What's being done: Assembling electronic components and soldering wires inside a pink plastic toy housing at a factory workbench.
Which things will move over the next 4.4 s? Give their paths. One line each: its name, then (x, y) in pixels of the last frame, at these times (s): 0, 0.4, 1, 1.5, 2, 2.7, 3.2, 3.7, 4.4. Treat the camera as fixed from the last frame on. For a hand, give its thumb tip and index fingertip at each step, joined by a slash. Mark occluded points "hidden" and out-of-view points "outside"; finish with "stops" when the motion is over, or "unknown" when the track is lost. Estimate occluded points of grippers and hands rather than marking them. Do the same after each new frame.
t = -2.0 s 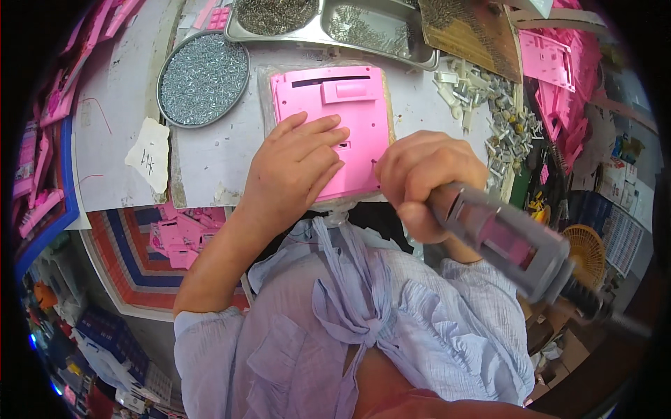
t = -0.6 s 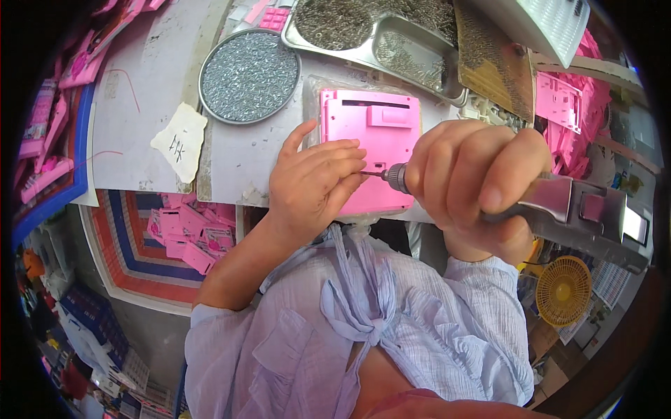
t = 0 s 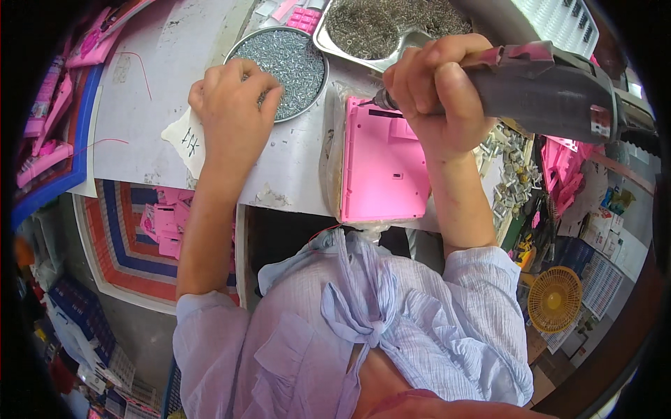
gray electric screwdriver: (519, 92) (488, 70) (511, 112) (531, 217) (473, 210) (495, 243) (504, 226) (540, 176) (578, 233)
left hand: (279, 90)/(273, 87) (280, 80)/(268, 87) (318, 137)/(315, 129) (348, 184)/(350, 178) (312, 186)/(296, 194) (326, 206)/(341, 197) (350, 154)/(371, 141) (386, 185)/(401, 172) (383, 137)/(387, 105)
right hand: (448, 74)/(432, 60) (383, 57)/(396, 61) (404, 102)/(398, 81) (502, 257)/(474, 202) (343, 203)/(365, 196) (404, 283)/(403, 242) (405, 242)/(412, 224) (516, 167)/(511, 162) (569, 233)/(572, 217)

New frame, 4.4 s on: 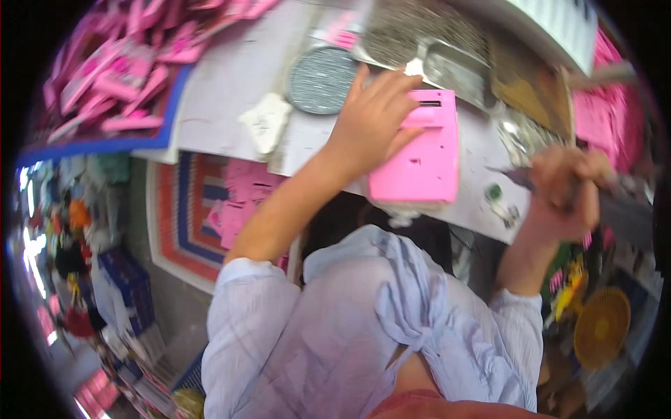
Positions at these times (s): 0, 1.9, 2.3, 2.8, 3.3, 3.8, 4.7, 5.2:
gray electric screwdriver: (608, 204) hidden hidden (546, 76) stops
left hand: (412, 126)/(411, 98) (383, 196)/(389, 185) (393, 209)/(397, 200) (406, 210)/(420, 187) (372, 207)/(374, 204) (361, 222)/(364, 209) (376, 203)/(380, 193) (379, 198)/(385, 187)
right hand: (585, 184)/(581, 160) (443, 154)/(425, 146) (446, 155)/(456, 172) (431, 214)/(443, 199) (394, 209)/(395, 187) (377, 207)/(383, 193) (556, 16)/(558, 15) (451, 192)/(452, 183)

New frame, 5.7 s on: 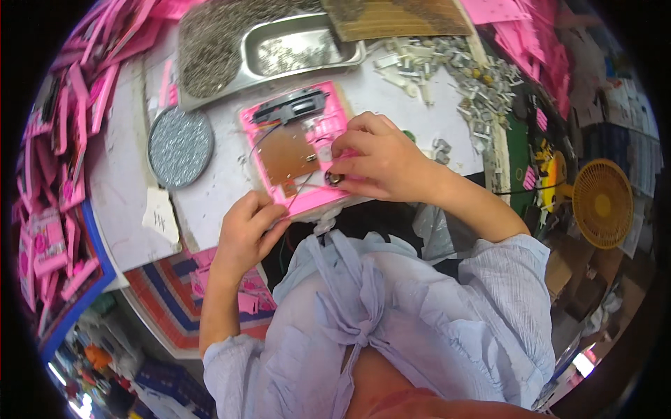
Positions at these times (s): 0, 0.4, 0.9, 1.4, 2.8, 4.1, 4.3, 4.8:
white plastic latch: hidden hidden (458, 115) (439, 119) (383, 169) (395, 147) (390, 146) (338, 148)
left hand: (286, 223)/(281, 210) (275, 144)/(273, 134) (276, 40)/(271, 40) (276, 38)/(274, 37) (333, 164)/(331, 151) (342, 150)/(335, 141) (330, 144)/(327, 138) (305, 139)/(303, 138)
right hand: (351, 175)/(344, 160) (440, 97)/(450, 99) (450, 128)/(458, 127) (432, 135)/(444, 132) (391, 180)/(380, 164) (405, 160)/(401, 138) (399, 160)/(395, 141) (361, 157)/(350, 143)

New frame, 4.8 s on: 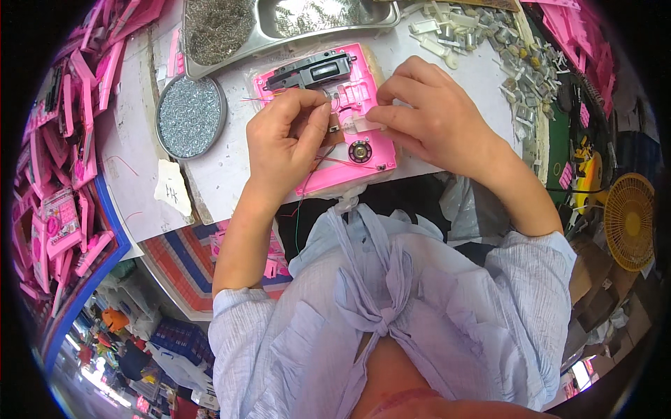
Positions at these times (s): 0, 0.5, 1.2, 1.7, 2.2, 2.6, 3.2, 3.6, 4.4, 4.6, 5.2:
silver plastic button: hidden hidden (512, 75) (491, 53) (445, 129) (500, 110) (516, 122) (462, 113) (410, 153) (398, 155) (388, 174)
left hand: (327, 108)/(325, 107) (324, 110)/(322, 114) (307, 148)/(310, 146) (363, 115)/(364, 105) (450, 143)/(427, 140) outside outside outside (383, 174)/(379, 150) (382, 175)/(371, 147) (370, 176)/(366, 167)
right hand: (391, 132)/(379, 116) (370, 135)/(357, 121) (512, 74)/(517, 66) (498, 66)/(503, 55) (458, 154)/(458, 130) (501, 128)/(495, 89) (516, 140)/(514, 107) (466, 128)/(461, 104) (416, 175)/(403, 130) (401, 176)/(385, 133) (399, 182)/(387, 160)

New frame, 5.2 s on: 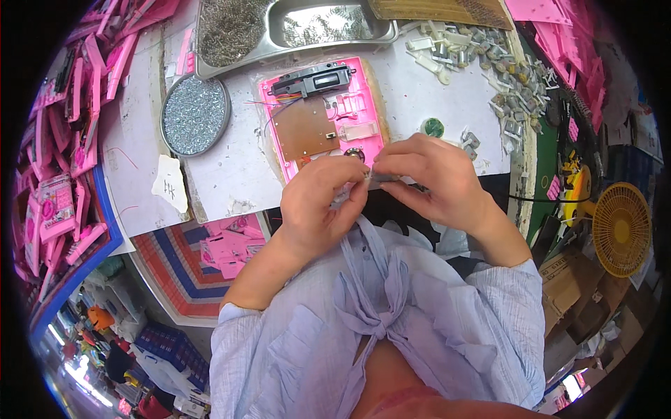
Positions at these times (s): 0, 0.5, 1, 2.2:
silver plastic button: (380, 178) (364, 175) (386, 120) (358, 103)
left hand: (362, 180)/(360, 171) (347, 180)/(344, 175) (290, 119)/(272, 97) (289, 132)/(283, 132)
right hand: (390, 187)/(379, 164) (377, 189)/(373, 177) (393, 133)/(386, 107) (368, 108)/(365, 93)

